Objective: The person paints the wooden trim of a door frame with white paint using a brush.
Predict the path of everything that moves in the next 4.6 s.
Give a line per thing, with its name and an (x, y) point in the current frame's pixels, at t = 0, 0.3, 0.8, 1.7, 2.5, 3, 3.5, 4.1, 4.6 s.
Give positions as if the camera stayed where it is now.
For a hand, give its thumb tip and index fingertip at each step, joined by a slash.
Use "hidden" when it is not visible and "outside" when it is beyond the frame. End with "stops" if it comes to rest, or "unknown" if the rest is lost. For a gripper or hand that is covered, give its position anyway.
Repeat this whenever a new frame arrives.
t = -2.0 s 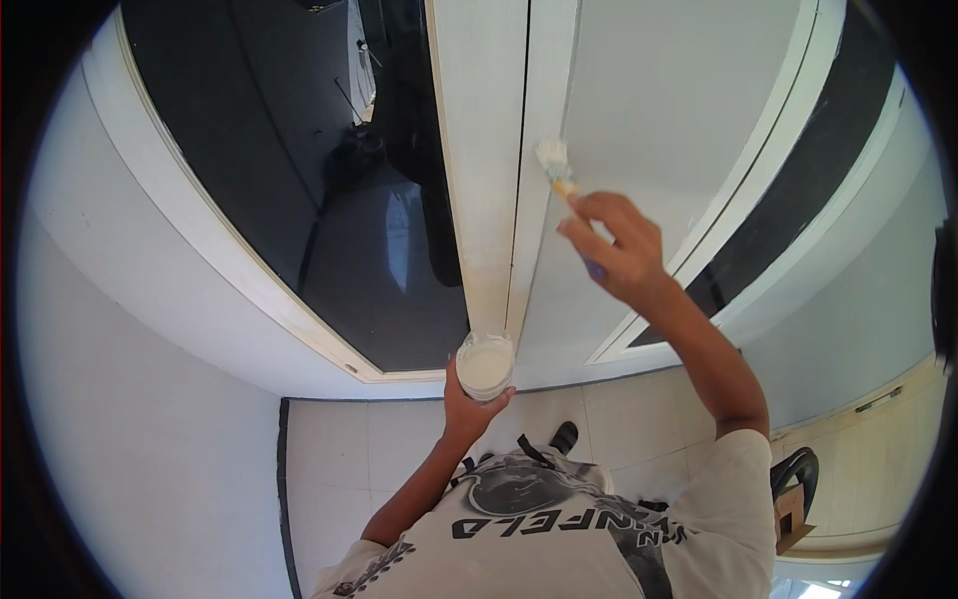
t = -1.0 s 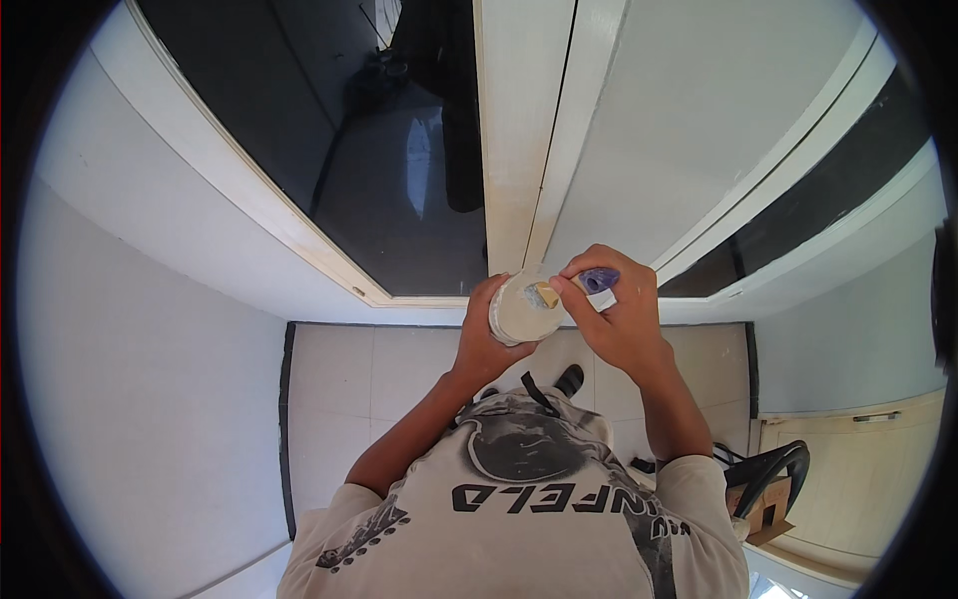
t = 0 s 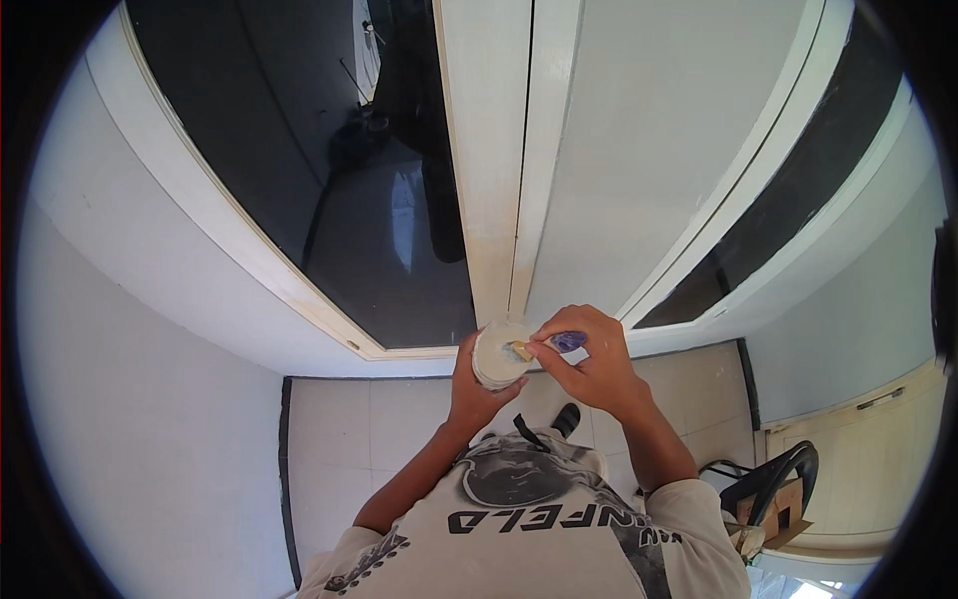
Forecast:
paintbrush with purple-tipped wooden handle: (539, 346) (554, 345) (559, 343) (607, 184) (594, 110) (584, 113) (565, 194) (585, 195) (572, 214)
right hand: (535, 347)/(541, 340) (547, 344)/(553, 336) (551, 344)/(564, 333) (607, 195)/(628, 198) (589, 138)/(598, 136) (572, 144)/(584, 137) (558, 200)/(573, 199) (578, 208)/(597, 214) (565, 220)/(582, 225)

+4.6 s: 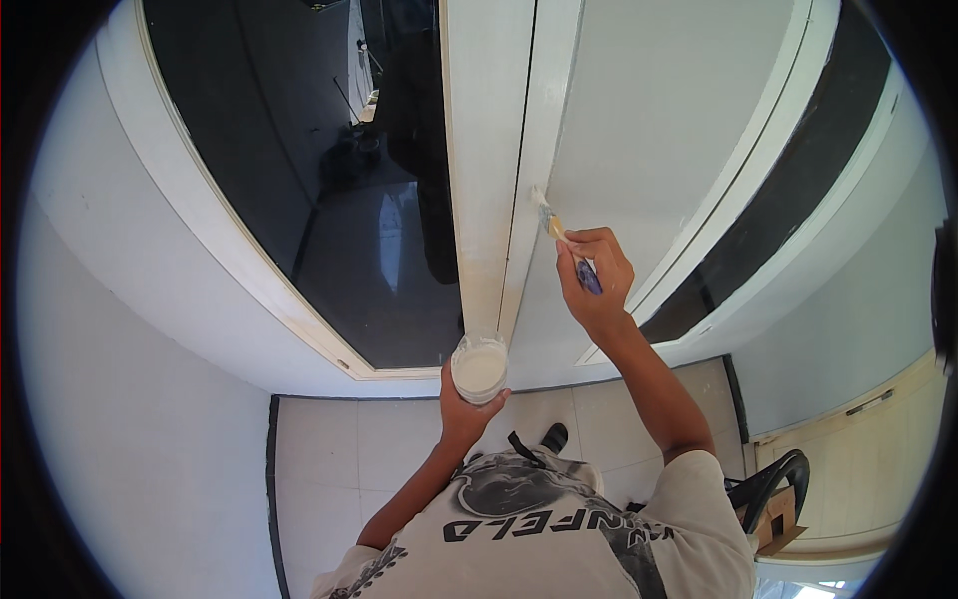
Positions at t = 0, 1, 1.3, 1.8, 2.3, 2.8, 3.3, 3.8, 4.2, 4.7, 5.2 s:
paintbrush with purple-tipped wooden handle: (566, 240) (587, 143) (556, 233) (593, 153) (577, 164) (530, 272) (536, 256) (610, 55) (542, 270) (549, 247) (583, 171)
right hand: (559, 245)/(576, 249) (582, 160)/(597, 160) (558, 255)/(557, 256) (584, 176)/(605, 181) (567, 181)/(588, 181) (536, 285)/(533, 280) (542, 287)/(539, 283) (605, 77)/(620, 79) (546, 281)/(548, 276) (556, 280)/(552, 274) (574, 202)/(589, 203)

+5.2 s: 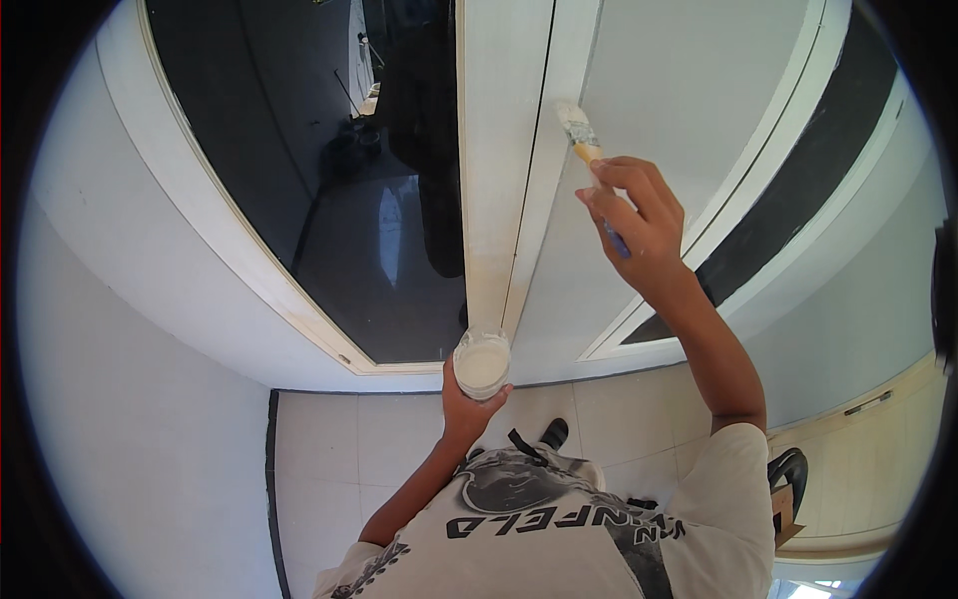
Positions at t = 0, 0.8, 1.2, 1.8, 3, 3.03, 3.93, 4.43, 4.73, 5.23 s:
paintbrush with purple-tipped wooden handle: (594, 168) (578, 224) (531, 313) (523, 315) (700, 359) (708, 362) (670, 432) (683, 425) (694, 435) (690, 440)
clear plastic cup of white paint: (481, 362) (478, 365) (481, 363) (480, 365) (582, 408) (584, 410) (622, 435) (623, 433) (616, 431) (603, 434)
left hand: (509, 389)/(466, 351) (509, 391)/(462, 353) (509, 387)/(464, 349) (508, 391)/(467, 354) (602, 435)/(566, 390) (604, 435)/(569, 389) (633, 459)/(609, 411) (634, 459)/(606, 412) (630, 456)/(600, 411) (618, 457)/(587, 416)
right hand: (584, 198)/(600, 200) (567, 257)/(572, 255) (535, 320)/(532, 319) (522, 331)/(523, 326) (713, 361)/(719, 355) (719, 364)/(726, 356) (662, 440)/(673, 421) (676, 428)/(690, 412) (697, 426)/(713, 416) (691, 433)/(711, 425)

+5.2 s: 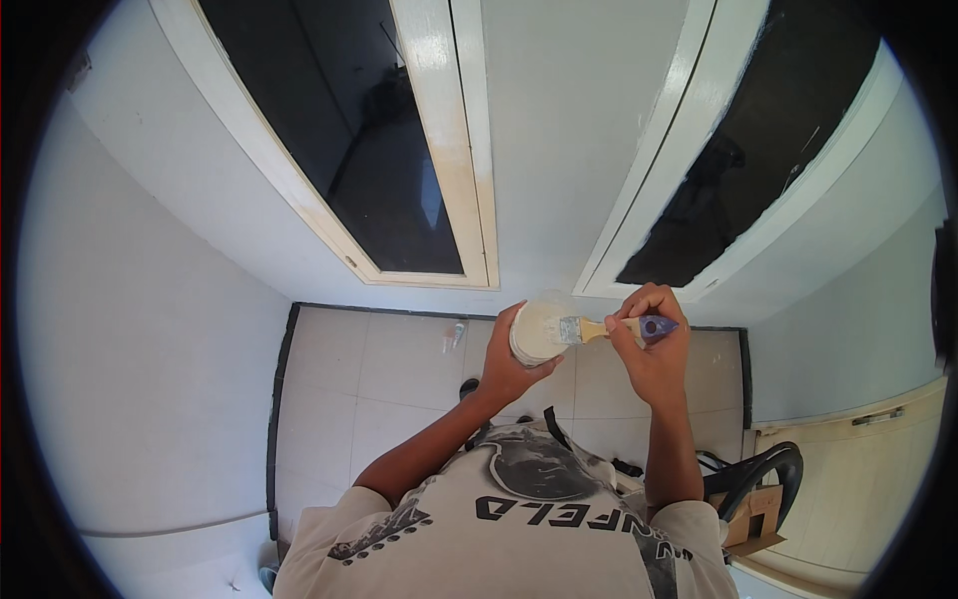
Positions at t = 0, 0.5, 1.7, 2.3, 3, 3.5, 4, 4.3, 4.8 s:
paintbrush with purple-tipped wooden handle: (608, 328) (553, 302) (505, 204) (522, 204) (485, 193) (515, 189) (517, 188) (514, 191) (504, 145)
clear plastic cup of white paint: (542, 329) (485, 302) (477, 246) (485, 250) (475, 238) (476, 232) (476, 241) (459, 244) (431, 248)
left hand: (558, 360)/(525, 305) (509, 332)/(473, 282) (489, 273)/(462, 222) (503, 273)/(466, 233) (491, 262)/(451, 219) (493, 256)/(451, 218) (493, 263)/(451, 229) unknown
right hand: (609, 320)/(635, 316) (575, 297)/(584, 292) (504, 196)/(519, 195) (524, 199)/(534, 195) (477, 195)/(488, 186) (517, 172)/(527, 171) (521, 170)/(529, 172) (521, 172)/(529, 175) (514, 139)/(521, 135)

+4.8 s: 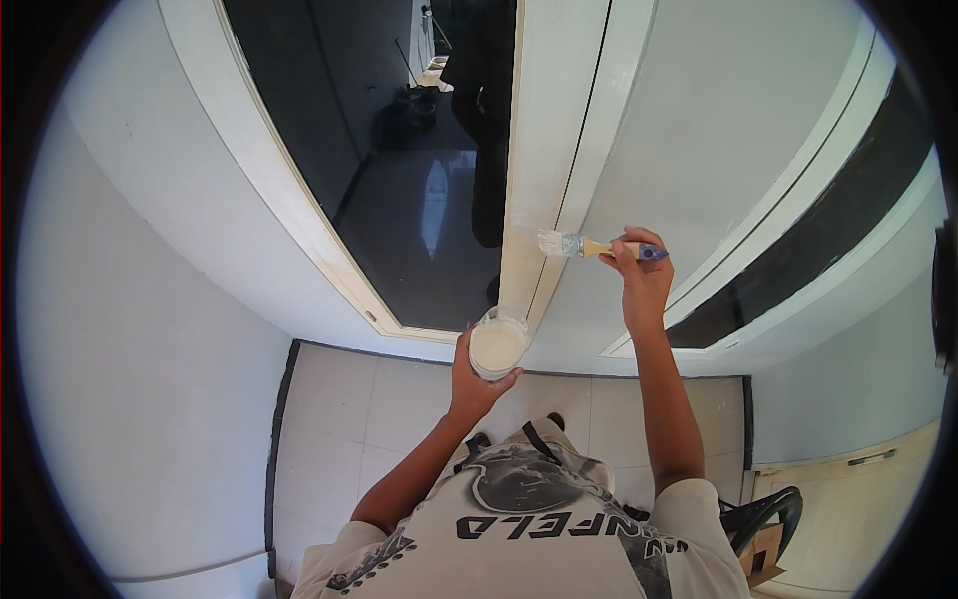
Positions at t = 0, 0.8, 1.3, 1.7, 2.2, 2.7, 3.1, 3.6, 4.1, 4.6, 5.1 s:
paintbrush with purple-tipped wooden handle: (602, 249) (542, 287) (553, 235) (554, 216) (532, 271) (532, 265) (581, 176) (563, 207) (531, 273) (529, 220) (549, 114)
clear plastic cup of white paint: (497, 344) (474, 345) (476, 345) (474, 347) (476, 344) (476, 343) (472, 344) stops
left hand: (520, 372)/(481, 327) (499, 373)/(458, 331) stops
right hand: (615, 244)/(620, 239) (544, 306)/(536, 297) (551, 266)/(544, 256) (557, 242)/(545, 232) (537, 282)/(528, 278) (535, 283)/(525, 278) (574, 209)/(565, 201) (564, 220)/(557, 211) (538, 280)/(528, 275) (534, 242)/(524, 238) (552, 151)/(538, 140)

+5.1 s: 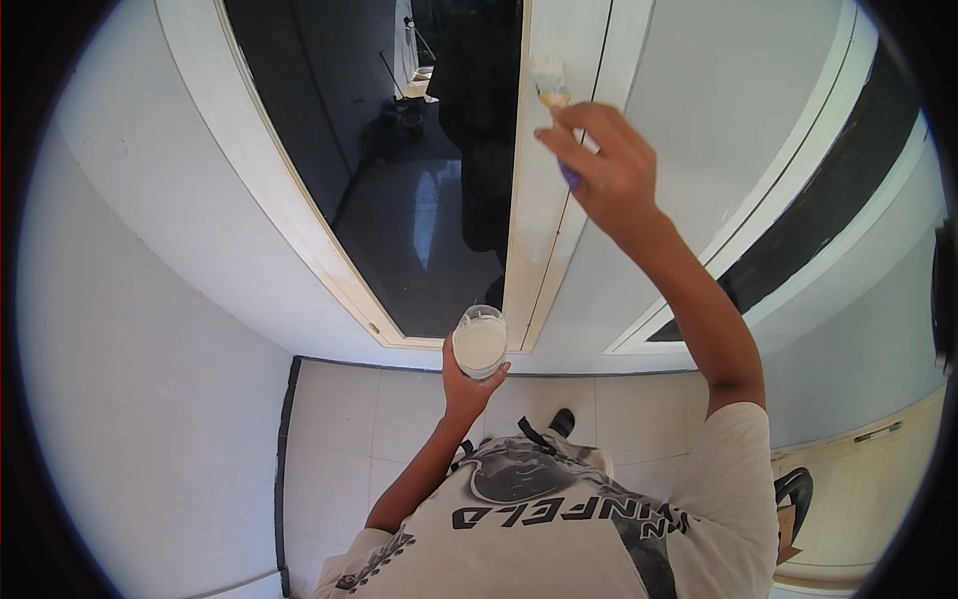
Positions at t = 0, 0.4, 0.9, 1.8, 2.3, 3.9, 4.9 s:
paintbrush with purple-tipped wooden handle: (560, 117) (536, 211) (550, 268) (512, 346) (539, 324) (589, 209) (559, 272)
clear plastic cup of white paint: (482, 341) (482, 341) (489, 355) (499, 364) (501, 356) hidden hidden
right hand: (562, 152)/(552, 141) (544, 222)/(534, 216) (550, 271)/(550, 267) (507, 347)/(514, 338) (535, 318)/(539, 315) (588, 223)/(592, 219) (562, 289)/(555, 281)

